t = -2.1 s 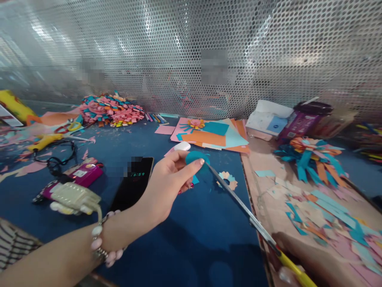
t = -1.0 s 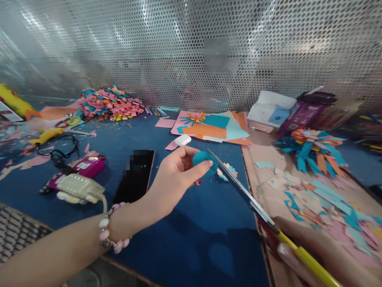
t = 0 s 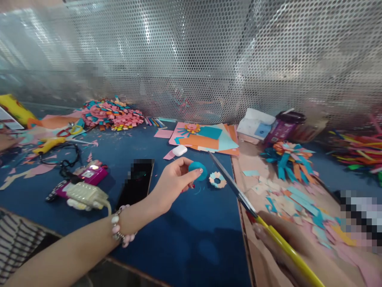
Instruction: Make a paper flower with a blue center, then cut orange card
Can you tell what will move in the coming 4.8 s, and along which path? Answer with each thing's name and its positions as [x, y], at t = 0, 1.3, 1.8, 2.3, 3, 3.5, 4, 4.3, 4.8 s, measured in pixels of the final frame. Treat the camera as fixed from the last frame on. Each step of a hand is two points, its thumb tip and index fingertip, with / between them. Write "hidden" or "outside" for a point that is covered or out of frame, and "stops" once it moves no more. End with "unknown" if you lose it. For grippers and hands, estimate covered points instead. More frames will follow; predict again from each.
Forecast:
scissors with red and yellow handles: [248, 206] [233, 150] [233, 150] [233, 150] [233, 150] [233, 150] [233, 150] [233, 150] [223, 144]
blue paper circle: [198, 171] [207, 175] [193, 153] [205, 171] [200, 167] [210, 174] [207, 175] [203, 170] [207, 175]
paper flower ring: [217, 180] [217, 180] [193, 145] [206, 161] [222, 165] [210, 175] [223, 168] [224, 186] [224, 186]
left hand: [203, 169]/[196, 171] [204, 170]/[207, 171] [189, 150]/[190, 152] [203, 167]/[205, 168] [200, 164]/[201, 165] [205, 167]/[214, 176] [206, 171]/[207, 174] [204, 171]/[201, 172] [207, 175]/[201, 177]
right hand: [250, 223]/[258, 242] [215, 171]/[216, 171] [198, 204]/[192, 185] [254, 193]/[249, 193] [231, 165]/[229, 170] [223, 173]/[222, 181] [232, 168]/[231, 174] [236, 165]/[235, 162] unknown

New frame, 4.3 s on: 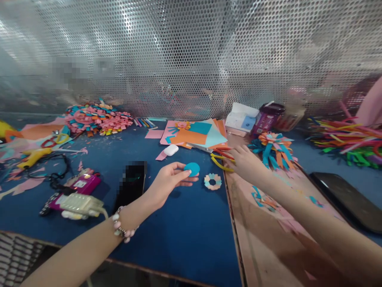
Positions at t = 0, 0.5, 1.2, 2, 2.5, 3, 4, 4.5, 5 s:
scissors with red and yellow handles: [213, 151] [207, 150] [198, 149] [203, 163] [200, 168] [201, 169] [200, 171] stops
blue paper circle: [192, 169] [194, 174] [204, 192] [178, 156] [176, 156] [175, 156] [176, 158] stops
left hand: [193, 170]/[190, 171] [194, 174]/[190, 176] [202, 192]/[200, 190] [182, 159]/[177, 159] [179, 156]/[177, 158] [178, 156]/[177, 158] [179, 158]/[180, 158] [180, 160]/[180, 161] [181, 161]/[179, 166]

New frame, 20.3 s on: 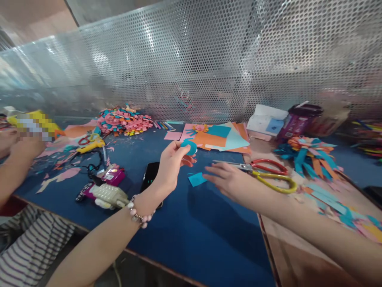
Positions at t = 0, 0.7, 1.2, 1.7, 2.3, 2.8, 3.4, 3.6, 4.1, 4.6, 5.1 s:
scissors with red and yellow handles: [248, 168] [248, 168] [248, 168] [248, 168] [248, 168] [248, 168] [248, 168] [248, 168] [248, 168] [248, 168] [220, 161]
blue paper circle: [189, 147] [191, 148] [193, 152] [190, 147] [191, 148] [211, 168] [220, 190] [222, 188] [219, 181] [221, 184] [236, 215]
small blue paper square: [197, 179] [206, 200] [209, 206] [200, 183] [192, 164] stops
left hand: [192, 146]/[188, 150] [194, 147]/[190, 150] [197, 149]/[193, 152] [192, 146]/[189, 150] [193, 146]/[190, 150] [214, 167]/[209, 170] [224, 190]/[224, 189] [225, 191]/[222, 188] [222, 182]/[219, 183] [223, 183]/[221, 186] [238, 216]/[241, 213]
right hand: [218, 184]/[205, 178] [215, 210]/[200, 200] [212, 208]/[200, 204] [198, 165]/[195, 166] [214, 201]/[196, 192] unknown

